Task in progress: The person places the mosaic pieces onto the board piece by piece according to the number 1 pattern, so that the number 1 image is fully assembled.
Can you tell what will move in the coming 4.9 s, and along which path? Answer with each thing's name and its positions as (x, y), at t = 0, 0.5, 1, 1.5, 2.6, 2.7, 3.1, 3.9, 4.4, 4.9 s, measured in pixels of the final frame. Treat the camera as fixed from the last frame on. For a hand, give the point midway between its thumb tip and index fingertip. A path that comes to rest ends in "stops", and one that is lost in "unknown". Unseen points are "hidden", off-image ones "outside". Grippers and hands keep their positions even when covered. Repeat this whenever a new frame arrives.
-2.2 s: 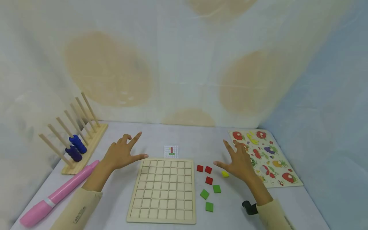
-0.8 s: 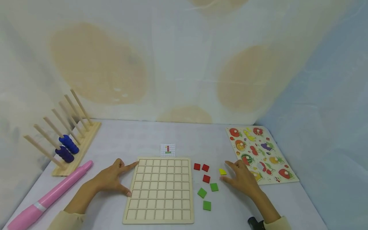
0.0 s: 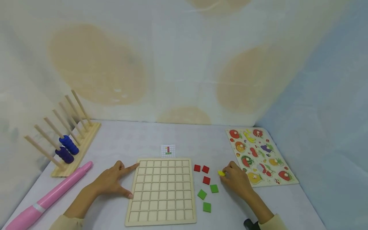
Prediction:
yellow square tile: (221, 173) (206, 167) (189, 166) (173, 166) (156, 171) stops
right hand: (222, 175) (207, 169) (189, 167) (175, 167) (157, 171) (158, 172) (158, 171) (180, 167) (197, 167) (197, 165)

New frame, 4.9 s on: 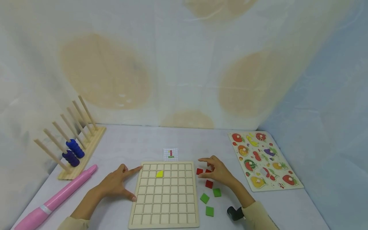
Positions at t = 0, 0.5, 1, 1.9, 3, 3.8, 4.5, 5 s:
red square tile: (200, 171) (200, 171) (200, 172) (188, 170) (170, 173) (167, 174) stops
right hand: (199, 168) (198, 171) (201, 174) (189, 171) (170, 174) (169, 174) (198, 172) (207, 173)

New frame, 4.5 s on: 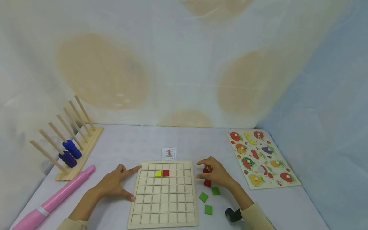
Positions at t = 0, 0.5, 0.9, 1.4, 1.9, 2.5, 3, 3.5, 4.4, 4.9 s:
red square tile: (206, 171) (206, 171) (206, 171) (206, 172) (207, 173) (193, 174) (178, 175) (169, 177) (165, 181) (165, 181)
right hand: (197, 170) (205, 171) (207, 171) (206, 174) (207, 174) (193, 175) (179, 177) (170, 178) (171, 179) (188, 177)

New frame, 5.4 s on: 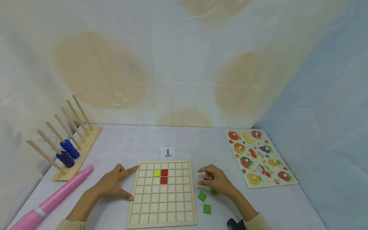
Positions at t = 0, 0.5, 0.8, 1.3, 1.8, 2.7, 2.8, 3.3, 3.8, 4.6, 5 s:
red square tile: (206, 181) (206, 181) (206, 181) (206, 182) (199, 182) (178, 183) (175, 183) (167, 186) (165, 188) stops
right hand: (199, 178) (205, 179) (205, 181) (206, 183) (198, 184) (177, 185) (175, 185) (167, 188) (164, 189) (170, 187) (192, 188)

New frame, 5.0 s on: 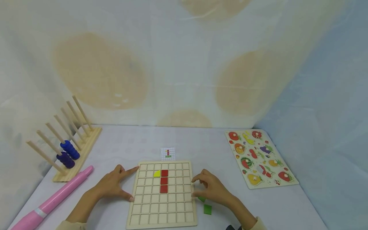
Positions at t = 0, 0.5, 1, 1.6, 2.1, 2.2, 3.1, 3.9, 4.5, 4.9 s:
green square tile: (214, 191) (214, 191) (214, 191) (215, 192) (211, 193) (209, 193) (177, 195) (155, 197) stops
right hand: (192, 189) (208, 190) (214, 189) (215, 193) (211, 195) (208, 195) (176, 196) (156, 198) (156, 199) (166, 199)

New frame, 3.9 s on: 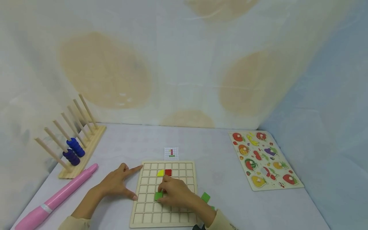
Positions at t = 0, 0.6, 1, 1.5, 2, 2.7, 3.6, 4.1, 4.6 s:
green square tile: (205, 197) (205, 197) (205, 197) (205, 197) (205, 197) (205, 197) (200, 189) (192, 189) (183, 190)
right hand: (159, 197) (159, 198) (170, 199) (187, 197) (198, 196) (204, 198) (199, 191) (192, 190) (182, 192)

